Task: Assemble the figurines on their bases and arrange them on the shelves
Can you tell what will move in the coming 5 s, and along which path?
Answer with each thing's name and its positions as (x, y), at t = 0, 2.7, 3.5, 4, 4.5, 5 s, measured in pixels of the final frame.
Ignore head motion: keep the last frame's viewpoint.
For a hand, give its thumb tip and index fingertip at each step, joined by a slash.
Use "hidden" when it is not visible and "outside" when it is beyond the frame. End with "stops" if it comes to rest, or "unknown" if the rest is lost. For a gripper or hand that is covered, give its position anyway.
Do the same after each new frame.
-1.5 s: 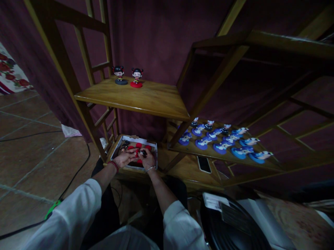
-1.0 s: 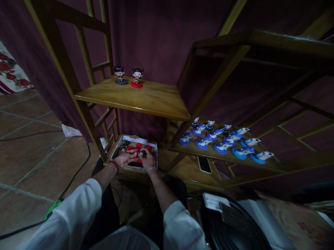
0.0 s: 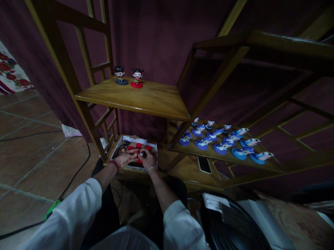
right hand: (140, 155)/(140, 152) (139, 155)/(137, 149) (139, 152)/(139, 145) stops

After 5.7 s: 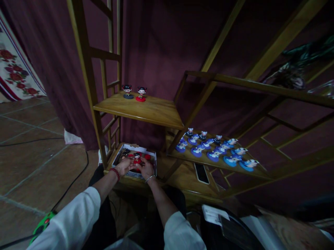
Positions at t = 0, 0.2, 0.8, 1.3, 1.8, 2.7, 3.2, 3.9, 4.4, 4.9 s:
black-haired figurine in red outfit: (137, 158) (137, 157) (138, 157) (138, 157) (138, 155) (139, 150) (140, 147) (145, 135) (148, 121) (154, 108)
round red base: (137, 162) (137, 162) (138, 162) (138, 162) (138, 161) (139, 156) (140, 154) (144, 143) (148, 131) (154, 116)
left hand: (135, 161)/(134, 159) (135, 160)/(135, 159) (137, 163)/(137, 159) (138, 166)/(138, 160) (138, 164)/(139, 159) (138, 162)/(139, 154) (139, 160)/(138, 151) (143, 149)/(142, 138) (146, 137)/(145, 128) (153, 122)/(150, 116)
right hand: (137, 165)/(138, 157) (136, 164)/(138, 158) (138, 164)/(139, 157) (137, 164)/(139, 157) (137, 163)/(139, 156) (139, 161)/(141, 151) (140, 159)/(142, 149) (145, 149)/(146, 137) (147, 137)/(149, 124) (151, 122)/(154, 111)

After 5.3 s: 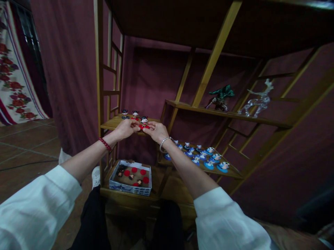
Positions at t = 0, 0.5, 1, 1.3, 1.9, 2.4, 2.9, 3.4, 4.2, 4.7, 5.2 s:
round red base: (145, 127) (147, 125) (146, 123) stops
left hand: (141, 129)/(141, 127) (141, 129)/(144, 125) (145, 127)/(145, 124) (146, 126)/(145, 125) stops

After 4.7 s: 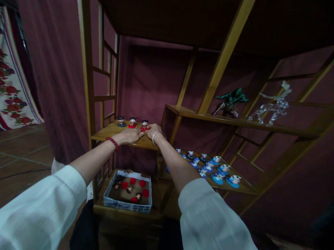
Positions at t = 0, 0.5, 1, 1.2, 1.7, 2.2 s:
left hand: (144, 133)/(144, 133) (144, 133)/(143, 133) (142, 134)/(141, 135) (141, 134)/(142, 134) (139, 142)/(143, 141) (136, 160)/(144, 152)
right hand: (146, 132)/(145, 130) (145, 132)/(145, 130) (146, 134)/(146, 132) (145, 134)/(146, 133) (146, 141)/(141, 136) (144, 157)/(137, 147)

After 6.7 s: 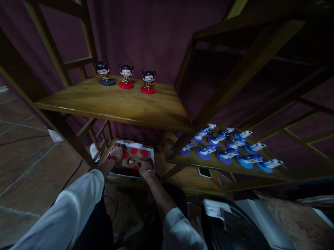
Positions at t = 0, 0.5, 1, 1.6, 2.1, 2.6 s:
left hand: (122, 150)/(124, 147) (122, 151)/(123, 147) (128, 153)/(129, 150) (135, 160)/(137, 158) (135, 162)/(137, 160) (137, 160)/(140, 158)
right hand: (140, 165)/(138, 164) (139, 165)/(138, 164) (140, 163)/(138, 160) (138, 160)/(138, 159) (139, 160)/(140, 157) (140, 161)/(140, 155)

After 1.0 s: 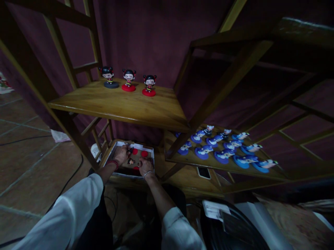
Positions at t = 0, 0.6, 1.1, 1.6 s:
left hand: (129, 153)/(129, 150) (136, 160)/(137, 159) (136, 162)/(138, 160) (138, 161)/(140, 158)

